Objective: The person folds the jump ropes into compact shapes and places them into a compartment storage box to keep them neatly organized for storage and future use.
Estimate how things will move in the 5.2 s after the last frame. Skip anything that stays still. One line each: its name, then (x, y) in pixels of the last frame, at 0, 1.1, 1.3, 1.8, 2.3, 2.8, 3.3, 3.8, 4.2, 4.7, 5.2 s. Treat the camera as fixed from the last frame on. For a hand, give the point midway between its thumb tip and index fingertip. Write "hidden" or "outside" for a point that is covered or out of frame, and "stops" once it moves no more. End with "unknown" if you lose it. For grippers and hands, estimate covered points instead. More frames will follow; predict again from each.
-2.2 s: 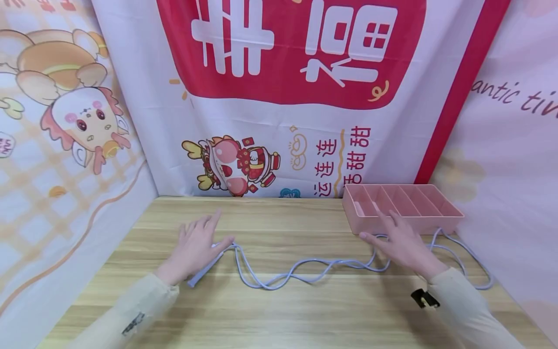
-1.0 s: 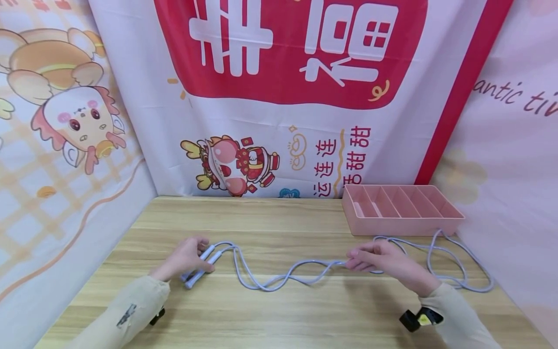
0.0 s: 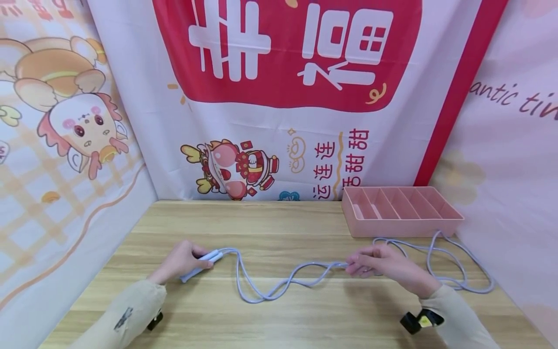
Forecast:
light blue jump rope: (208, 260) (234, 247) (247, 246) (276, 243) (283, 254) (289, 252) (292, 258) (273, 231) (261, 218) (261, 215) (286, 228)
left hand: (209, 259) (239, 244) (251, 244) (282, 242) (290, 250) (290, 256) (289, 269) (275, 240) (265, 223) (265, 221) (290, 237)
right hand: (345, 260) (336, 257) (328, 254) (308, 236) (308, 247) (316, 242) (317, 244) (329, 232) (335, 228) (329, 235) (318, 243)

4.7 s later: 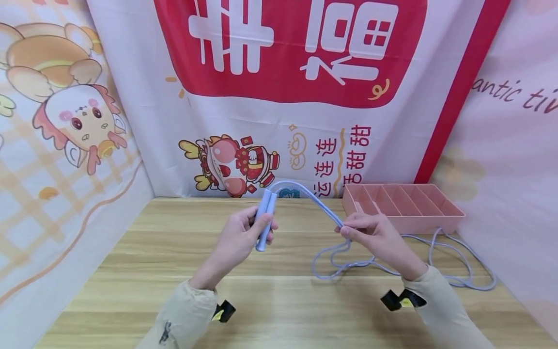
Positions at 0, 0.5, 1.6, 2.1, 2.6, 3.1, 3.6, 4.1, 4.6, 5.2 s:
light blue jump rope: (266, 211) (292, 225) (313, 240) (314, 241) (312, 240) (303, 227) (297, 222) (296, 229) (306, 238) (315, 255)
left hand: (270, 218) (295, 233) (316, 244) (318, 247) (316, 248) (308, 237) (303, 229) (296, 240) (305, 253) (308, 252)
right hand: (335, 231) (324, 240) (321, 236) (321, 235) (320, 235) (312, 235) (301, 258) (316, 257) (330, 267) (322, 260)

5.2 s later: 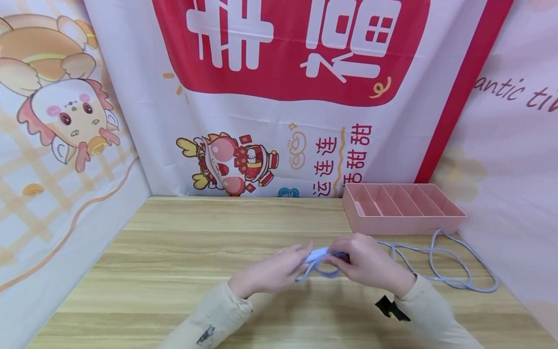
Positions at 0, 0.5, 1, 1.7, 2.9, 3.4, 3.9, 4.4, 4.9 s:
light blue jump rope: (315, 256) (317, 249) (315, 253) (318, 260) (322, 272) (325, 256) (317, 242) (304, 225) (297, 223)
left hand: (308, 252) (309, 244) (310, 249) (318, 266) (319, 284) (322, 257) (318, 242) (306, 223) (297, 221)
right hand: (322, 261) (323, 255) (322, 259) (320, 254) (319, 250) (326, 243) (327, 245) (317, 253) (313, 259)

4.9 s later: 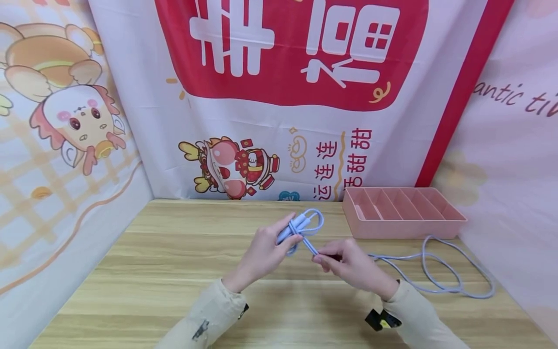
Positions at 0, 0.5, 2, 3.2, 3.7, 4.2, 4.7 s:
light blue jump rope: (296, 226) (296, 241) (305, 273) (319, 275) (321, 266) (300, 232) (300, 235)
left hand: (296, 224) (297, 243) (305, 276) (319, 279) (323, 265) (305, 233) (305, 238)
right hand: (311, 262) (311, 269) (307, 276) (320, 259) (324, 258) (312, 257) (316, 258)

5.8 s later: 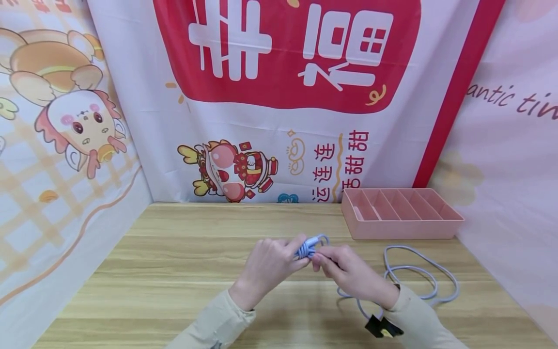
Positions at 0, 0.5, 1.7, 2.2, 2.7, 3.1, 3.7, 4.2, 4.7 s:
light blue jump rope: (306, 249) (304, 250) (300, 252) (306, 267) (309, 269) (310, 269) (308, 259) (304, 251) (304, 248)
left hand: (302, 250) (296, 249) (294, 254) (309, 272) (313, 273) (317, 270) (315, 262) (311, 251) (310, 248)
right hand: (310, 263) (309, 261) (309, 258) (312, 255) (319, 248) (317, 251) (316, 248) (315, 255) (314, 254)

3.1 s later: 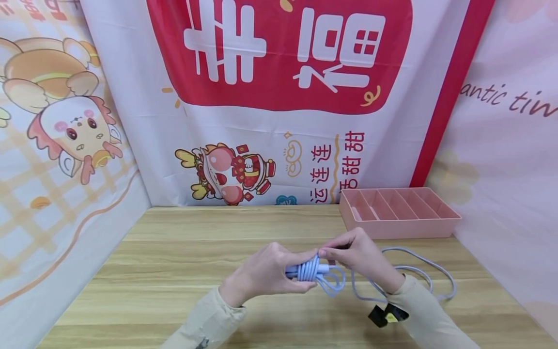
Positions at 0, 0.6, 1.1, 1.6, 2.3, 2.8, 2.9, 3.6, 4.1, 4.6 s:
light blue jump rope: (308, 270) (306, 260) (302, 252) (301, 249) (294, 236) (286, 229) (285, 229) (287, 232) (293, 239) (296, 247)
left hand: (314, 271) (312, 263) (308, 252) (307, 250) (299, 236) (292, 225) (292, 225) (293, 230) (296, 241) (300, 249)
right hand: (315, 252) (314, 249) (313, 256) (311, 255) (307, 253) (299, 260) (303, 260) (311, 253) (308, 256) (305, 262)

